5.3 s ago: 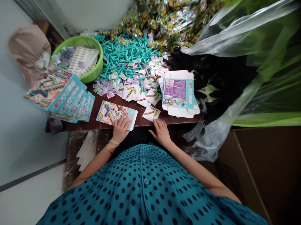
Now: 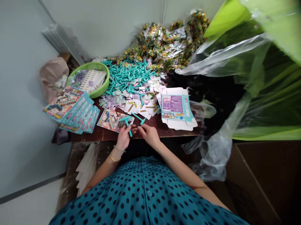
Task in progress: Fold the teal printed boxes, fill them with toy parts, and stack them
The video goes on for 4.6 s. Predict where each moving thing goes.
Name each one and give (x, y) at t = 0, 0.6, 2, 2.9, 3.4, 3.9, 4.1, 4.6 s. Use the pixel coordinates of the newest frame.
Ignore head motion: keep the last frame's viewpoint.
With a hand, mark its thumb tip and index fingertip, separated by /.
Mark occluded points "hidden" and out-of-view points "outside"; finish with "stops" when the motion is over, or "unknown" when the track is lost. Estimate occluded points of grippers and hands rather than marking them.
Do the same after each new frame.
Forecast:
teal printed toy box: (114, 121) (114, 121) (114, 121) (114, 121) (114, 121) (114, 121) (107, 132) (112, 130)
black perforated plastic plate: (124, 123) (117, 131) (125, 134) (138, 128) (254, 121) (167, 133) (150, 135) (148, 136)
teal toy hammer: (127, 124) (124, 132) (127, 136) (132, 132) (265, 126) (164, 134) (147, 136) (145, 138)
left hand: (131, 125)/(131, 124) (127, 134)/(126, 132) (131, 138)/(132, 135) (137, 134)/(135, 130) (144, 136)/(144, 128) (142, 128)/(141, 128) (131, 137)/(132, 130) (110, 146)/(112, 139)
right hand: (137, 126)/(137, 129) (139, 101)/(138, 95) (135, 107)/(130, 106) (136, 143)/(134, 140) (194, 128)/(192, 127) unknown

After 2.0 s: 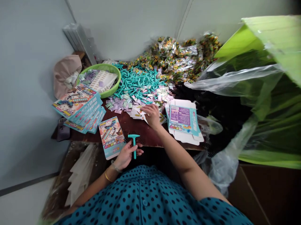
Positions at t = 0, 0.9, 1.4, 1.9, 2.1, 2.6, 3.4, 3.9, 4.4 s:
teal printed toy box: (112, 137) (112, 137) (112, 137) (112, 137) (111, 135) (116, 133) (120, 124) (123, 125) (115, 123)
black perforated plastic plate: (132, 140) (145, 136) (275, 148) (176, 145) (157, 144) (154, 145) (149, 144) (148, 139) (145, 133)
teal toy hammer: (134, 142) (139, 139) (288, 155) (174, 147) (154, 145) (150, 147) (147, 147) (136, 141) (138, 140)
left hand: (138, 146)/(138, 143) (144, 143)/(142, 137) (150, 145)/(150, 137) (148, 136)/(147, 136) (137, 144)/(139, 137) (114, 151)/(117, 143) (124, 140)/(125, 133) (126, 139)/(128, 131) (138, 140)/(141, 136)
right hand: (144, 114)/(138, 112) (142, 151)/(140, 147) (208, 145)/(205, 143) unknown

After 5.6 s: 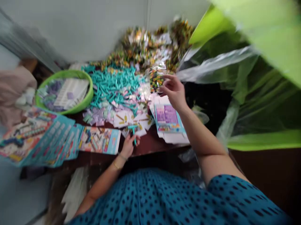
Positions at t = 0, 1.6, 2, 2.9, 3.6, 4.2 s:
teal printed toy box: (100, 140) (109, 142) (122, 149) (128, 151) (147, 173) (149, 172)
teal toy hammer: (134, 133) (124, 168) (142, 171) hidden hidden hidden
clear bag of yellow and dark toy pieces: (158, 79) (131, 153) (146, 158) hidden hidden hidden
left hand: (138, 136)/(137, 138) (113, 156)/(114, 144) (138, 167)/(138, 153) (111, 165)/(119, 151) (140, 162)/(142, 158) (141, 161)/(142, 158)
right hand: (161, 89)/(160, 82) (138, 168)/(136, 162) (146, 162)/(145, 159) (151, 173)/(147, 161) (162, 163)/(155, 159) (155, 163)/(152, 157)

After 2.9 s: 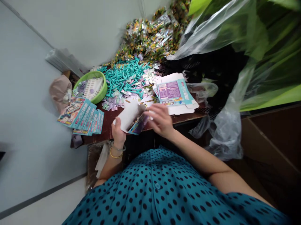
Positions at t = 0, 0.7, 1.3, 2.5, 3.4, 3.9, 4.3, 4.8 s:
teal printed toy box: (133, 117) (151, 135) (154, 136) (153, 139) (127, 130) (54, 120) (66, 110) (66, 110)
left hand: (117, 116)/(125, 114) (143, 124)/(146, 124) (145, 126)/(147, 126) (146, 139)/(145, 132) (114, 142)/(109, 131) (51, 116)/(53, 119) unknown
right hand: (145, 121)/(141, 114) (160, 123)/(156, 123) (157, 127)/(154, 124) (155, 132)/(151, 128) (134, 132)/(132, 125) (138, 144)/(137, 139) (157, 117)/(156, 112) (161, 108)/(163, 102)

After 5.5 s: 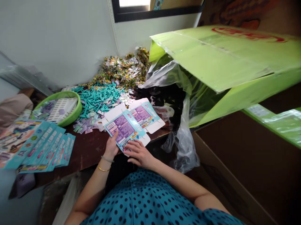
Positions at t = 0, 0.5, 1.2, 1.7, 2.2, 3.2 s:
teal printed toy box: (126, 130) (123, 141) (116, 160) (119, 160) (121, 161) (126, 160)
left hand: (118, 129)/(119, 127) (116, 142)/(111, 133) (101, 144)/(104, 140) (109, 147)/(110, 138) (115, 146)/(117, 140) (118, 144)/(121, 140)
right hand: (130, 156)/(125, 149) (128, 147)/(130, 137) (127, 162)/(126, 146) (130, 149)/(128, 139) (130, 147)/(128, 147) (128, 138)/(126, 137)

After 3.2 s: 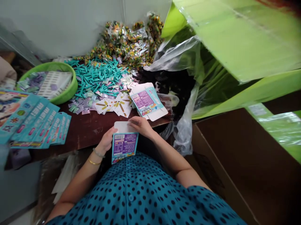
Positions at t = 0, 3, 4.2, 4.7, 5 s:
teal printed toy box: (125, 144) (120, 145) (110, 127) stops
left hand: (118, 127)/(121, 124) (111, 132)/(113, 131) (79, 132)/(81, 125) (123, 145)/(119, 132) (128, 142)/(127, 132)
right hand: (129, 123)/(127, 122) (127, 134)/(124, 130) (120, 138)/(118, 126) unknown

